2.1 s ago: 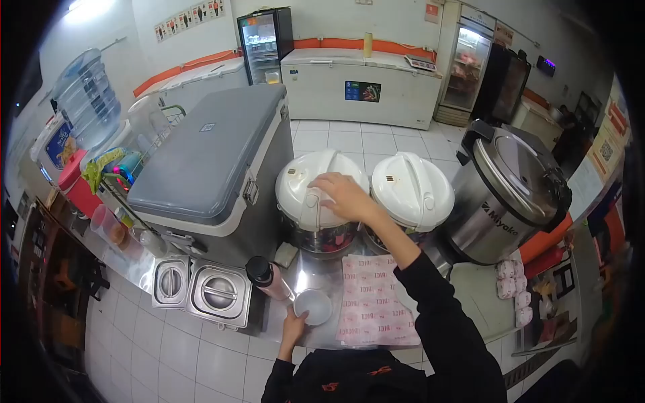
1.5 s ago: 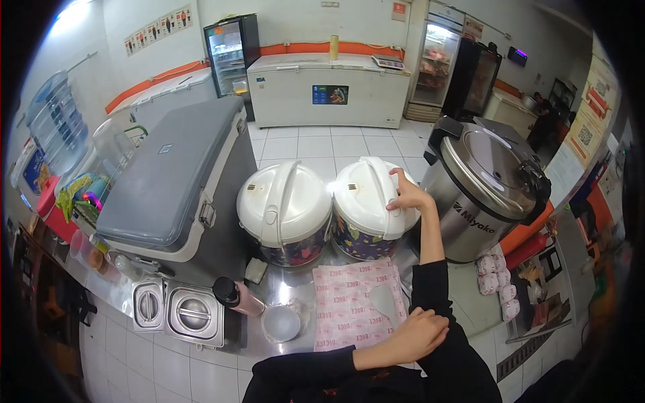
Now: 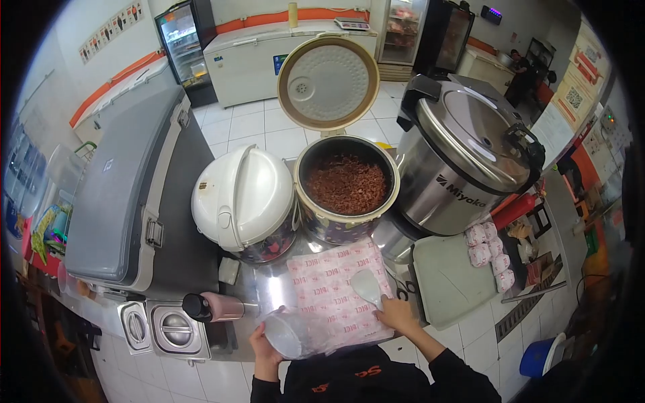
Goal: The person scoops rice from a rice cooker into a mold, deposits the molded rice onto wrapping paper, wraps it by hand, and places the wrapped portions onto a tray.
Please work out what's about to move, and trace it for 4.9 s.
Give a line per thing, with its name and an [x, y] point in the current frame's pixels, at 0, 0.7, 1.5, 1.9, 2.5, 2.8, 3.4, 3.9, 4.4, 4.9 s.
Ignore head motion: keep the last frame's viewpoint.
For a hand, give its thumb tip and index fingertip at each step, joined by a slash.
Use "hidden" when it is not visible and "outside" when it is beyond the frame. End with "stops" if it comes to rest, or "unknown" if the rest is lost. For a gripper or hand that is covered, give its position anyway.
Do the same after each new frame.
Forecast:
plastic-lined white bowl mold: [285, 334] [324, 280] [326, 242] [310, 242] [329, 162] [359, 164] [360, 165] [361, 165] [343, 199] [305, 241]
white rice paddle: [369, 289] [333, 160] [350, 181] [357, 162] [359, 129] [359, 144] [370, 139] [364, 156] [356, 168] [351, 182]
portion of red rice: hidden hidden hidden [337, 185] [348, 142] [354, 157] [351, 164] [348, 171] [321, 202] [286, 241]
left hand: [268, 324]/[281, 309] [298, 285]/[314, 270] [303, 255]/[316, 239] [279, 256]/[306, 238] [300, 163]/[319, 157] [327, 162]/[348, 156] unknown
right hand: [376, 311]/[387, 306] [344, 151]/[345, 148] [352, 188]/[348, 185] [355, 166]/[353, 165] [375, 118]/[378, 121] [360, 135]/[361, 130] [396, 161]/[393, 149] [395, 183]/[383, 163] [362, 163]/[363, 164] [361, 172]/[359, 172]

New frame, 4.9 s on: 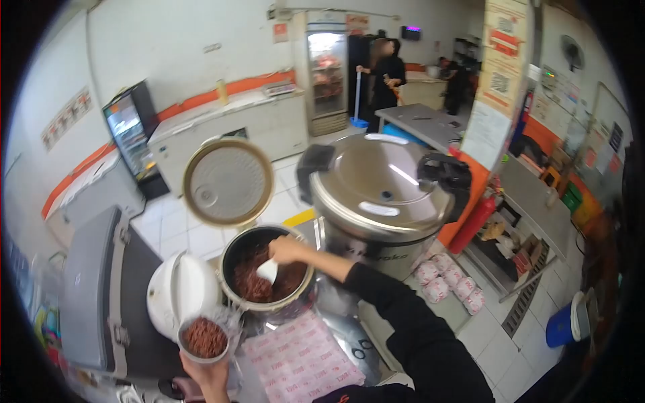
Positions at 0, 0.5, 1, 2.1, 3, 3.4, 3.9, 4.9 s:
plastic-lined white bowl mold: [204, 341] [233, 286] [254, 265] [238, 271] [222, 303] [279, 355] [299, 359] [254, 385]
white rice paddle: [269, 269] [268, 236] [264, 261] [257, 266] [267, 252] [273, 251] stops
portion of red rice: [205, 338] [236, 280] hidden [235, 269] [224, 301] hidden hidden [301, 362]
left hand: [193, 347]/[196, 325] [206, 281]/[231, 271] [232, 256]/[252, 250] [212, 267]/[237, 256] [195, 302]/[219, 287] [284, 356]/[268, 342] [308, 368]/[289, 354] [241, 392]/[237, 397]
right hand: [275, 258]/[276, 258] [278, 228]/[278, 227] [289, 278]/[281, 263] [272, 255]/[285, 267] [273, 246]/[281, 247] [299, 301]/[289, 288] [350, 370]/[340, 367] [363, 376]/[354, 374]

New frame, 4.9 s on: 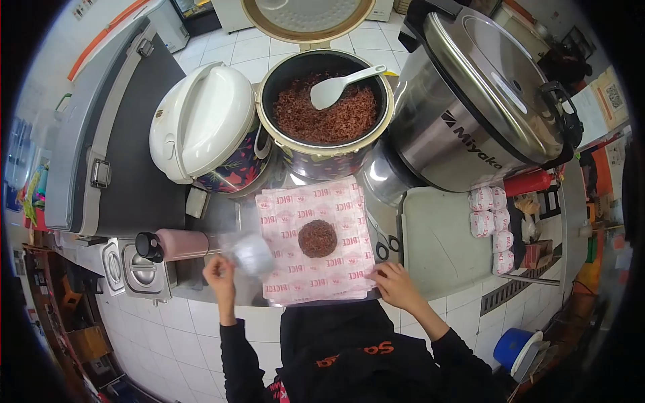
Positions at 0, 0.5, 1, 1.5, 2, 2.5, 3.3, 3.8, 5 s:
plastic-lined white bowl mold: [252, 255] [225, 259] stops
pink printed wrapping paper sheet: [315, 243] [310, 247] [308, 250] [307, 250] [308, 249] [315, 266] [315, 256] [316, 260] [317, 264]
portion of red rice: [317, 239] [317, 239] [317, 239] [317, 239] [317, 239] [322, 258] hidden hidden hidden
left hand: [233, 262]/[226, 269] [280, 281]/[274, 266] [279, 292]/[264, 274] [286, 287]/[254, 275] [296, 289]/[295, 282] [285, 309]/[285, 307] [240, 284]/[238, 271] [344, 285]/[333, 258] [320, 286]/[320, 272]
right hand: [379, 284]/[371, 278] [358, 271]/[356, 265] [359, 277]/[357, 272] [355, 281]/[354, 276] [350, 276]/[350, 267] [374, 287]/[364, 281] [362, 251]/[359, 246] [348, 223]/[339, 211] [332, 274]/[326, 265]

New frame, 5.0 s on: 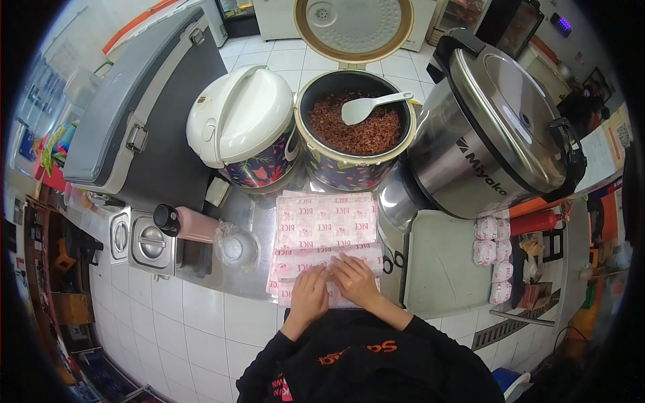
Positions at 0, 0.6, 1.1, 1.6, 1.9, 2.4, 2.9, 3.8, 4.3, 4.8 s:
plastic-lined white bowl mold: [236, 248] [236, 248] [236, 248] [236, 248] [236, 248] [236, 248] [236, 248] [239, 247] [262, 211] [301, 180]
white rice paddle: [366, 107] [366, 107] [366, 107] [366, 107] [366, 107] [366, 107] [366, 107] [359, 109] [367, 91] [395, 119]
pink printed wrapping paper sheet: [328, 260] [330, 260] [329, 259] [330, 262] [320, 256] [353, 267] [483, 281] [489, 278] stops
left hand: [325, 285]/[328, 271] [303, 272]/[307, 261] [306, 258]/[302, 251] [317, 284]/[314, 265] [320, 289]/[317, 270] [349, 280]/[333, 262] [307, 276]/[304, 258] [250, 252]/[227, 232] [233, 223]/[254, 200] [267, 178]/[290, 167]
right hand: [338, 277]/[334, 267] [360, 268]/[356, 263] [351, 254]/[352, 248] [339, 281]/[347, 264] [319, 261]/[334, 241] [352, 283]/[372, 257] [490, 280]/[492, 287] [375, 98]/[374, 95] [377, 90]/[377, 84] [389, 106]/[391, 105]

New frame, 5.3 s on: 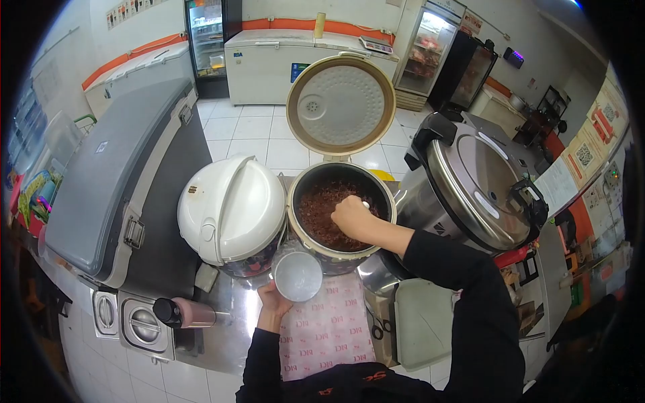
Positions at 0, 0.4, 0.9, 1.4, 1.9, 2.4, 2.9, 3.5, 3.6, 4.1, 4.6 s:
plastic-lined white bowl mold: [298, 276] [298, 277] [300, 278] [302, 283] [299, 322] [299, 322] [299, 322] [299, 322] [299, 322] [299, 322] hidden
white rice paddle: [361, 208] [348, 195] [330, 191] [356, 203] [360, 230] [360, 230] [360, 230] [360, 230] [360, 230] [360, 230] hidden
large gray cooler lid: [119, 176] [119, 176] [119, 176] [119, 176] [119, 176] [119, 176] [91, 175] [81, 135] [84, 139] [103, 167] hidden
left hand: [269, 280]/[291, 265] [270, 279]/[291, 266] [275, 283]/[292, 266] [306, 303]/[290, 275] [163, 334]/[150, 344] [98, 251]/[93, 218] [127, 243]/[133, 195] [59, 180]/[61, 139] [64, 183]/[66, 141] [126, 224]/[123, 195] outside
right hand: [345, 224]/[346, 220] [352, 191]/[354, 190] [349, 195]/[350, 191] [367, 210]/[371, 210] [322, 344]/[316, 334] [309, 390]/[306, 385] [264, 378]/[257, 373] [296, 384]/[292, 379] [294, 384]/[289, 379] outside unknown

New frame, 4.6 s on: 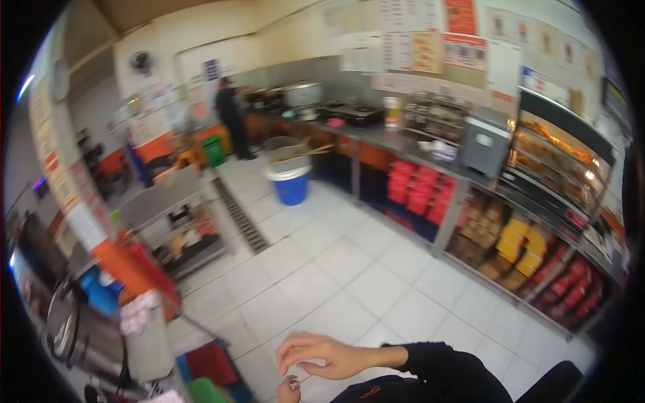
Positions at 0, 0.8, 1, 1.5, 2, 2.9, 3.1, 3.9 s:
small gray cooler lid: [489, 122] [489, 122] [489, 122] [494, 117] [492, 112] [482, 93] [482, 93] [492, 113]
left hand: [296, 384]/[289, 375] [376, 294]/[378, 288] [404, 265]/[407, 261] [432, 240]/[433, 240] [429, 230]/[430, 230] [431, 204]/[432, 206] [431, 202]/[432, 204] [441, 206]/[441, 209]
right hand: [303, 365]/[289, 372] [470, 131]/[468, 118] [470, 148]/[470, 138] [503, 134]/[510, 129] [503, 122]/[504, 112] [479, 84]/[481, 77] [479, 84]/[481, 77] [501, 119]/[507, 114]

